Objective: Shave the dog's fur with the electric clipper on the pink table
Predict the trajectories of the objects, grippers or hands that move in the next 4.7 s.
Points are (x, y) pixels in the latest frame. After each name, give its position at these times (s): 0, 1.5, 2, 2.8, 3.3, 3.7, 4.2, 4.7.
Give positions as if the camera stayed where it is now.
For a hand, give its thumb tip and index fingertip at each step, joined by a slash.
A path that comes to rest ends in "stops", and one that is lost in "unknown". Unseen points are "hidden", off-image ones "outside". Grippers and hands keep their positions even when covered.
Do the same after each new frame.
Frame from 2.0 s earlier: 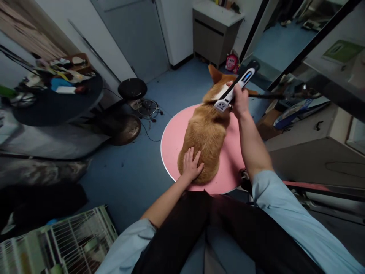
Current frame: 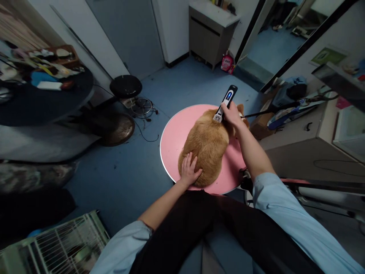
black and white electric clipper: (225, 104) (242, 111) (244, 115) (240, 120) (240, 119) (242, 115) (249, 113) (248, 115)
right hand: (222, 99)/(226, 103) (239, 109)/(239, 113) (242, 111)/(241, 116) (239, 116)/(237, 122) (239, 115)/(238, 120) (241, 113)/(240, 117) (247, 111)/(245, 115) (247, 114)/(242, 115)

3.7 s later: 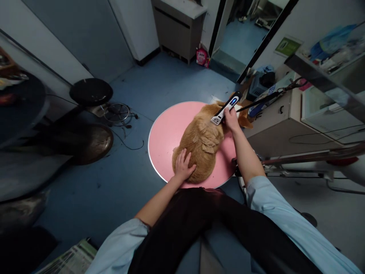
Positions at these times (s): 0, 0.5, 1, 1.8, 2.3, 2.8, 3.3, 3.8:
black and white electric clipper: (226, 109) (232, 106) (231, 107) (231, 104) (229, 108) (227, 113) (223, 121) (221, 122)
left hand: (194, 164)/(190, 153) (194, 164)/(190, 153) (193, 164)/(189, 154) (214, 134)/(209, 121) (209, 143)/(203, 127) (207, 146)/(201, 127) (206, 148)/(199, 128) (205, 154)/(195, 133)
right hand: (225, 107)/(224, 111) (230, 104)/(229, 108) (230, 107)/(226, 109) (222, 107)/(228, 105) unknown

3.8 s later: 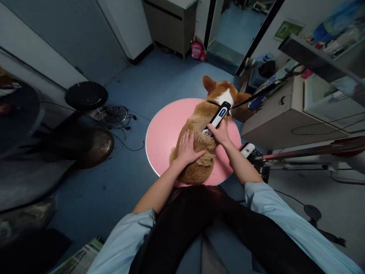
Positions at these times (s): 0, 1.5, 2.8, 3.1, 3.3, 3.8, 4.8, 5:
black and white electric clipper: (217, 118) (210, 140) (226, 138) (229, 119) (225, 128) (217, 153) (209, 168) (229, 113)
left hand: (203, 152)/(192, 131) (198, 165)/(183, 147) (193, 169)/(178, 153) (188, 167)/(177, 153) (186, 167)/(176, 153) (186, 168)/(175, 153) (187, 168)/(180, 152) unknown
right hand: (208, 124)/(214, 120) (198, 145)/(206, 138) (212, 141)/(215, 137) (221, 122)/(222, 116) (218, 134)/(217, 130) (208, 154)/(209, 149) (201, 171)/(204, 163) (217, 118)/(223, 115)

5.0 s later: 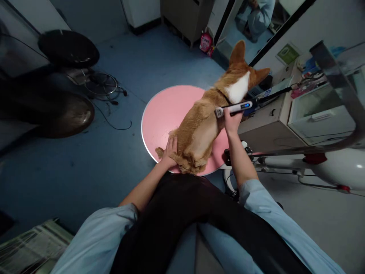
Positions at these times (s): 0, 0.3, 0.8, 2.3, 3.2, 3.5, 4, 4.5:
black and white electric clipper: (234, 109) (226, 97) (212, 106) (190, 154) (225, 148) (220, 134) (194, 160) (197, 156)
right hand: (222, 110)/(227, 110) (214, 100)/(223, 98) (198, 114)/(208, 109) (180, 158)/(187, 151) (214, 146)/(218, 142) (208, 137)/(211, 136) (185, 164)/(188, 155) (186, 158)/(192, 150)

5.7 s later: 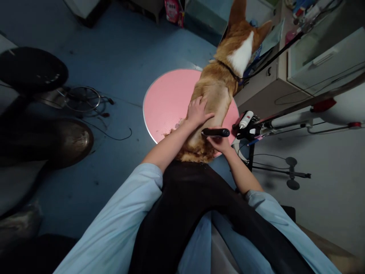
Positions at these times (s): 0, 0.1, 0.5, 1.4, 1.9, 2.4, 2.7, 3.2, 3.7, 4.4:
black and white electric clipper: (215, 132) (209, 141) (224, 120) (212, 133) (213, 131) (212, 136) (204, 144) (230, 125) (217, 140) (222, 135)
left hand: (213, 115)/(207, 98) (212, 114)/(207, 98) (211, 113)/(205, 97) (211, 116)/(206, 96) (214, 114)/(208, 96) (215, 113)/(208, 96) (215, 113)/(209, 98) (214, 117)/(207, 101) (209, 110)/(203, 100) (211, 107)/(204, 99)
right hand: (207, 137)/(208, 129) (203, 146)/(204, 138) (215, 129)/(215, 121) (205, 139)/(205, 131) (204, 140)/(205, 131) (202, 142)/(205, 133) (197, 148)/(198, 139) (218, 131)/(219, 125) (211, 145)/(212, 137) (210, 140)/(212, 133)

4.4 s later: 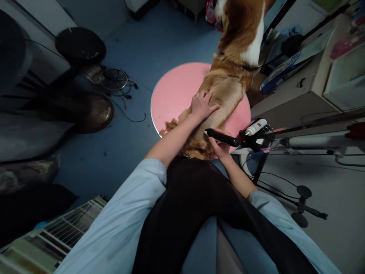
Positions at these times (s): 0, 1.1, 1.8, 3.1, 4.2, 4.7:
black and white electric clipper: (221, 137) (205, 150) (201, 155) (251, 90) (238, 111) (245, 98)
left hand: (217, 105)/(213, 96) (222, 107)/(216, 100) (222, 107)/(216, 100) (218, 88)/(219, 80) (217, 90)/(215, 77) (216, 90)/(214, 76)
right hand: (207, 139)/(212, 133) (195, 150)/(202, 145) (193, 153)/(199, 148) (239, 88)/(239, 93) (228, 112)/(227, 112) (235, 97)/(233, 97)

